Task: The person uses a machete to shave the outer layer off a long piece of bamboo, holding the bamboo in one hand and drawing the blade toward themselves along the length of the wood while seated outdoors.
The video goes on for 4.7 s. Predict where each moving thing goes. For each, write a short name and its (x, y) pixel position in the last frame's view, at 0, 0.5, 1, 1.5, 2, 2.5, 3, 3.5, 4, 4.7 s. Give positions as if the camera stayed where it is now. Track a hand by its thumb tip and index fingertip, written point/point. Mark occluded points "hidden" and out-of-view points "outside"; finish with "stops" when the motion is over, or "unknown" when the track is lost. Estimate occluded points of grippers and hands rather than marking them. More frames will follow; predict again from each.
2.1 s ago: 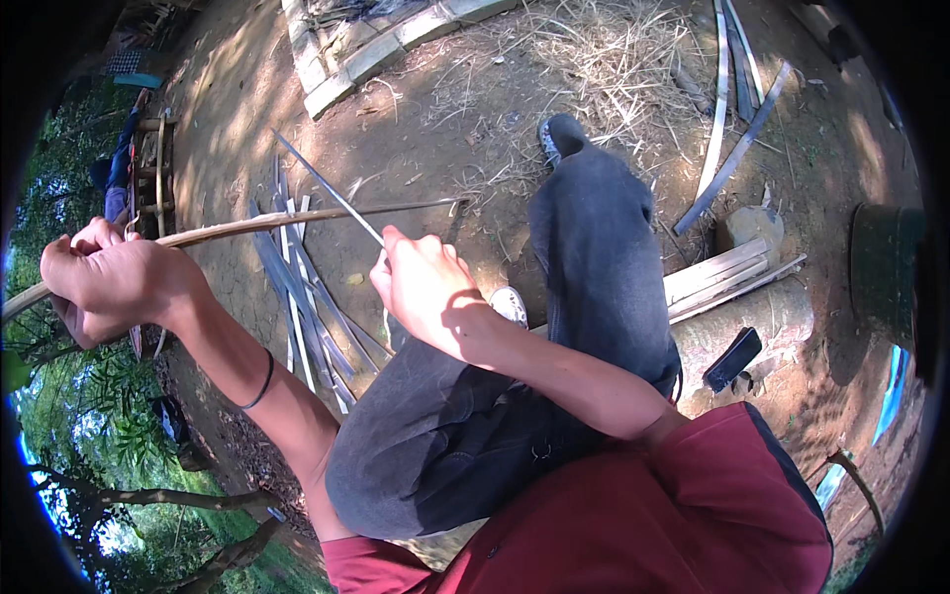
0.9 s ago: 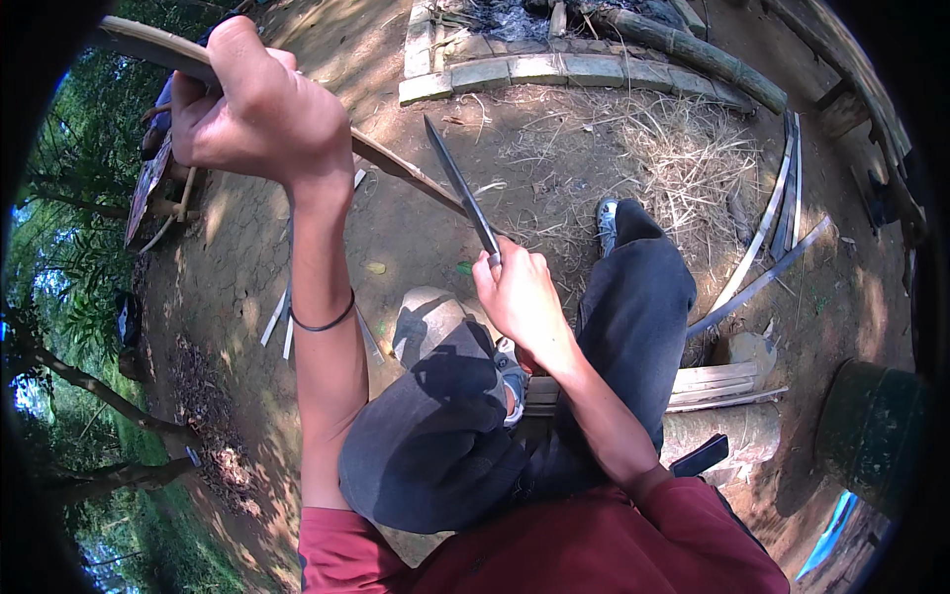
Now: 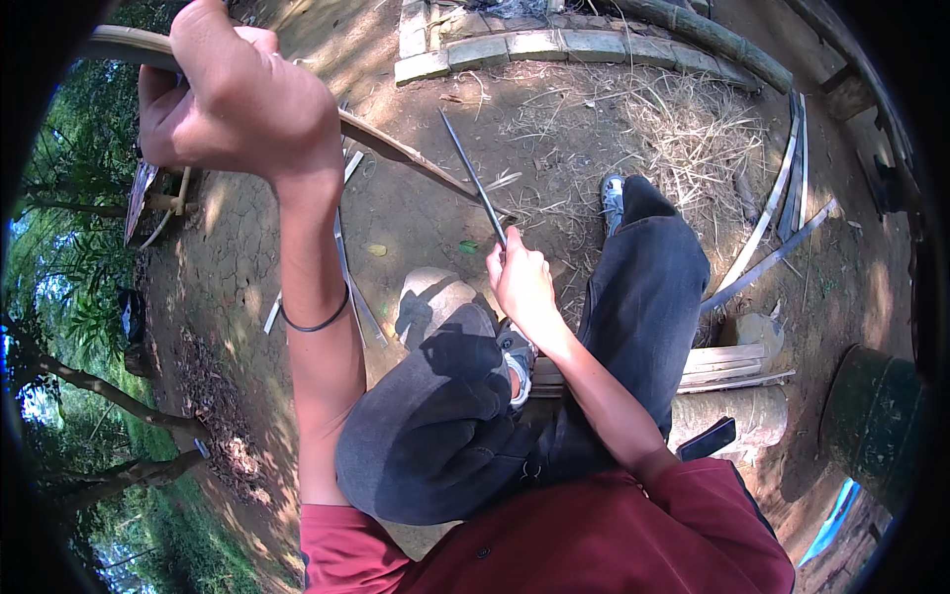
long bamboo strip: (356, 128) (337, 140) (340, 129) (184, 74) (181, 93) (327, 154) (322, 151) (291, 158) (285, 164) (294, 165)
machete with orange handle: (488, 209) (471, 210) (450, 185) (449, 182) (509, 244) (447, 205) (444, 204) (430, 198) (424, 184) (479, 201)
left hand: (213, 42)/(217, 35) (200, 62)/(202, 64) (202, 45)/(222, 51) (212, 41)/(238, 59) (199, 60)/(222, 69) (206, 63)/(213, 68) (205, 75)/(210, 76) (160, 98)/(181, 109) (138, 111)/(154, 120) (135, 108)/(162, 137)
right hand: (490, 251)/(502, 243) (478, 249)/(489, 244) (469, 245)/(481, 240) (465, 233)/(477, 231) (511, 269)/(521, 268) (467, 265)/(471, 194) (470, 268)/(470, 196) (460, 283)/(462, 215) (458, 270)/(458, 203) (479, 273)/(487, 212)

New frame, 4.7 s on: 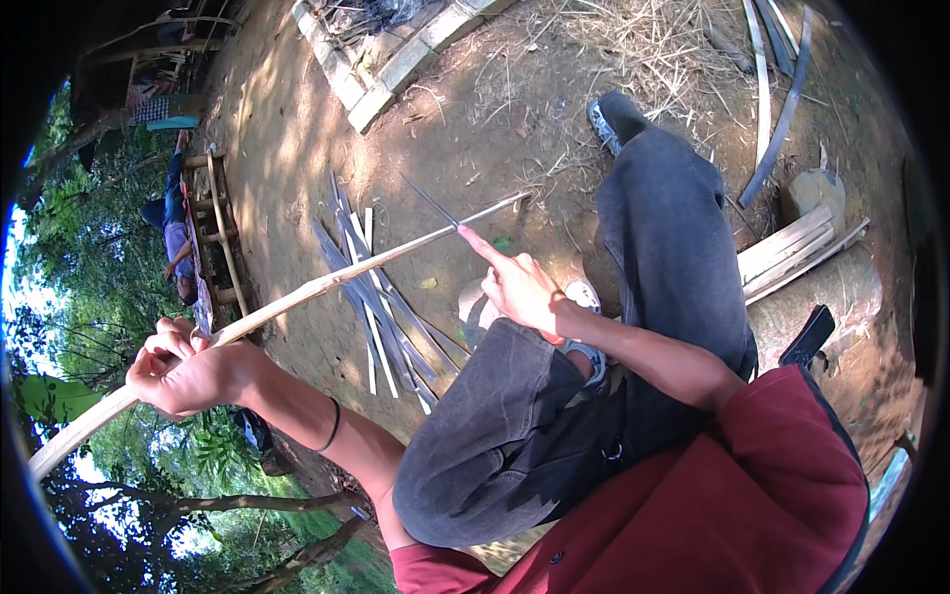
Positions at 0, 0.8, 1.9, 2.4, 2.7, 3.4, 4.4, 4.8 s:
machete with orange handle: (451, 221) (357, 263) (437, 231) (462, 226) (411, 243) (453, 232) (453, 231) (463, 229)
right hand: (489, 285)/(463, 228) (438, 325)/(403, 263) (475, 303)/(449, 241) (495, 290)/(472, 233) (475, 310)/(444, 246) (494, 300)/(466, 244) (494, 300)/(473, 240) (497, 293)/(477, 236)

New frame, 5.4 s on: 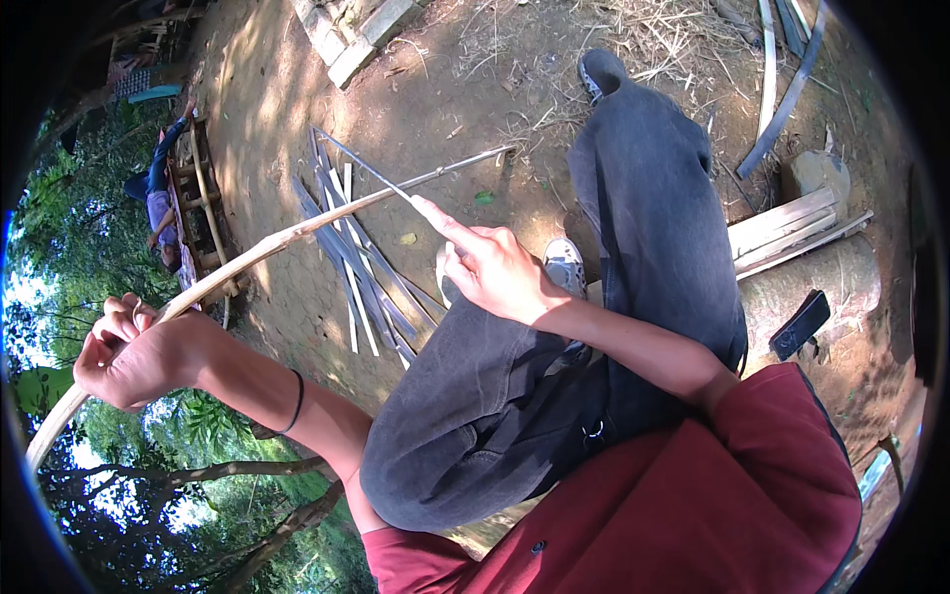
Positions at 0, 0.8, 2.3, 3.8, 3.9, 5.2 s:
machete with orange handle: (398, 190) (439, 176) (402, 197) (424, 186) (394, 192) (427, 179)
left hand: (91, 340)/(112, 354) (87, 353)/(116, 361) (99, 335)/(121, 332) (99, 317)/(117, 308) (93, 320)/(112, 310) (96, 306)/(110, 307)
right hand: (457, 254)/(432, 194) (470, 239)/(453, 180) (458, 255)/(434, 200) (465, 241)/(448, 186) (447, 251)/(424, 194) (461, 233)/(446, 181)

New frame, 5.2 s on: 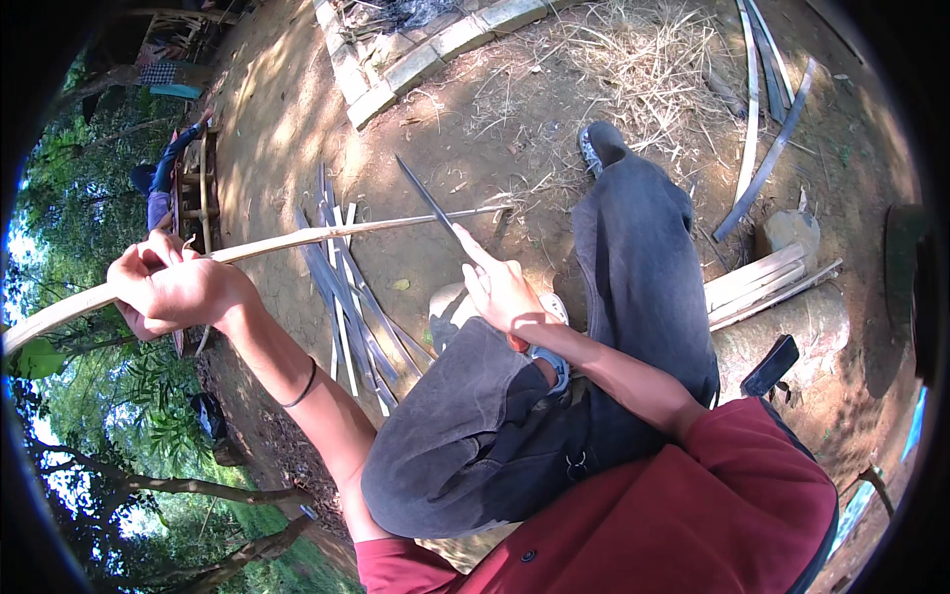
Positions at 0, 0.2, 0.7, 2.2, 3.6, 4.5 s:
long bamboo strip: (249, 249) (251, 245) (241, 242) (244, 210) (219, 233) (223, 134)
machete with orange handle: (445, 220) (491, 225) (445, 224) (493, 217) (542, 225) (478, 93)
left hand: (127, 252)/(142, 258) (131, 251)/(142, 253) (139, 234)/(134, 234) (124, 210)/(153, 204) (128, 250)/(148, 259) (141, 110)/(175, 91)
right hand: (469, 273)/(462, 224) (500, 271)/(495, 237) (479, 272)/(472, 231) (504, 251)/(503, 223) (531, 244)/(538, 238) (466, 118)/(474, 111)

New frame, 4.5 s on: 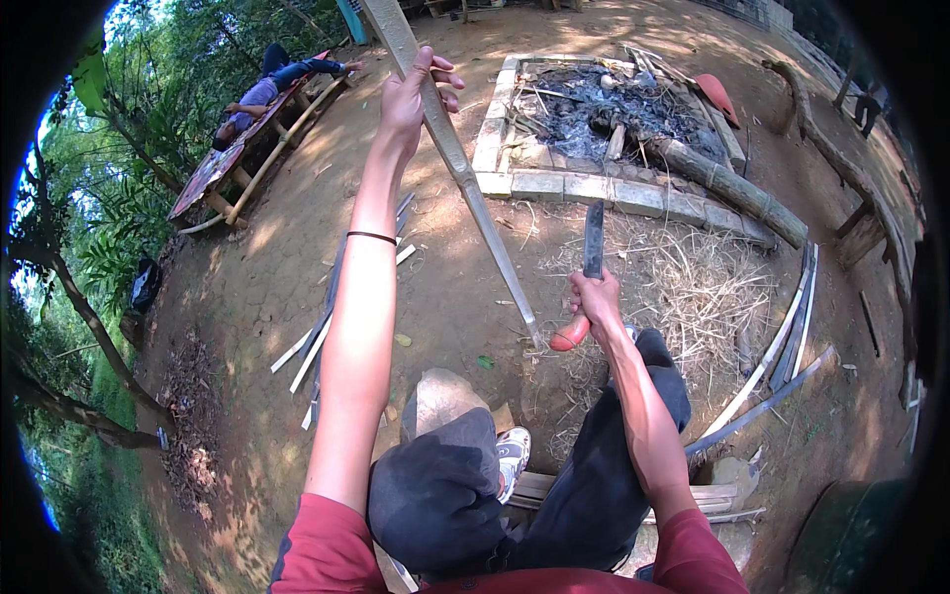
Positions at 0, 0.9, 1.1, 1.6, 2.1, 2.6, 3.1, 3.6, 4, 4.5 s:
long bamboo strip: (445, 137) (469, 157) (497, 143) (535, 155) (535, 144) (512, 141) (507, 145) (472, 148) (452, 118) (424, 114)
left hand: (422, 46)/(447, 64) (449, 49)/(459, 82) (505, 49)/(513, 73) (573, 76)/(579, 88) (577, 150)/(575, 129) (531, 160)/(537, 153) (501, 157)/(516, 157) (464, 124)/(479, 176) (451, 117)/(486, 143) (428, 117)/(441, 151)
right hand: (572, 271)/(579, 270) (556, 281)/(568, 280) (552, 271)/(566, 277) (540, 264)/(573, 269) (544, 262)/(570, 272) (553, 255)/(570, 272) (563, 253)/(582, 271) stops

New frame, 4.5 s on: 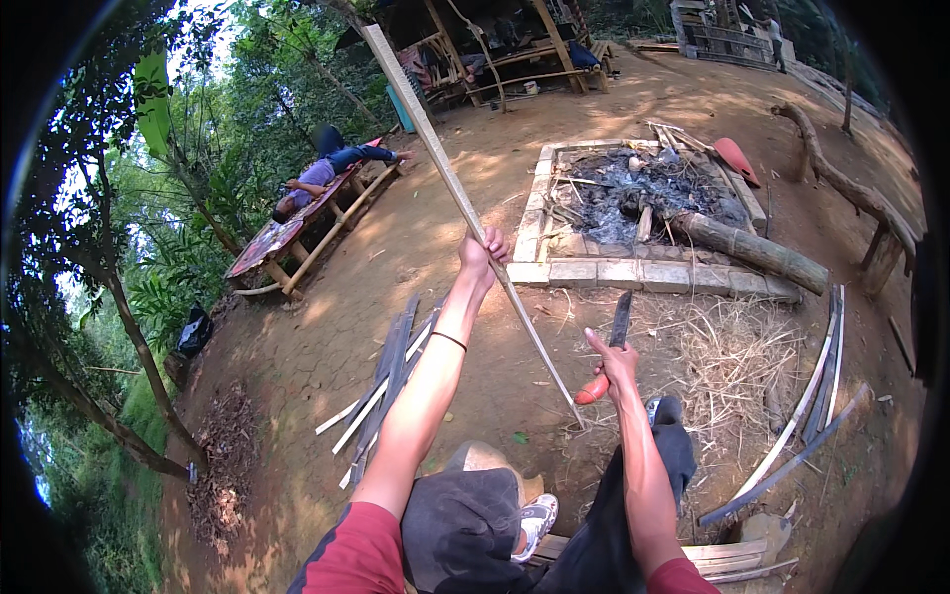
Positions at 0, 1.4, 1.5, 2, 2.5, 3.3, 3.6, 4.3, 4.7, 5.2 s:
long bamboo strip: (468, 212) (515, 234) (514, 236) (549, 254) (596, 276) (510, 327) (422, 306) (397, 285) (418, 290) (437, 303)
machete with orange handle: (617, 336) (582, 319) (578, 318) (591, 306) (623, 310) (620, 339) (567, 362) (569, 435) (595, 451) (536, 392)
left hand: (471, 215)/(482, 244) (519, 201)/(518, 243) (520, 203)/(515, 243) (464, 236)/(493, 249) (546, 404)/(569, 406) (474, 315)/(478, 313) (417, 278)/(424, 307) (417, 264)/(424, 296) (431, 272)/(440, 303) (446, 276)/(455, 306)
right hand: (588, 333)/(609, 348) (552, 342)/(573, 336) (549, 344)/(567, 334) (556, 324)/(583, 299) (586, 310)/(609, 304) (588, 328)/(603, 328) (551, 355)/(552, 361) (584, 460)/(576, 451) (599, 471)/(595, 463) (542, 441)/(550, 401)

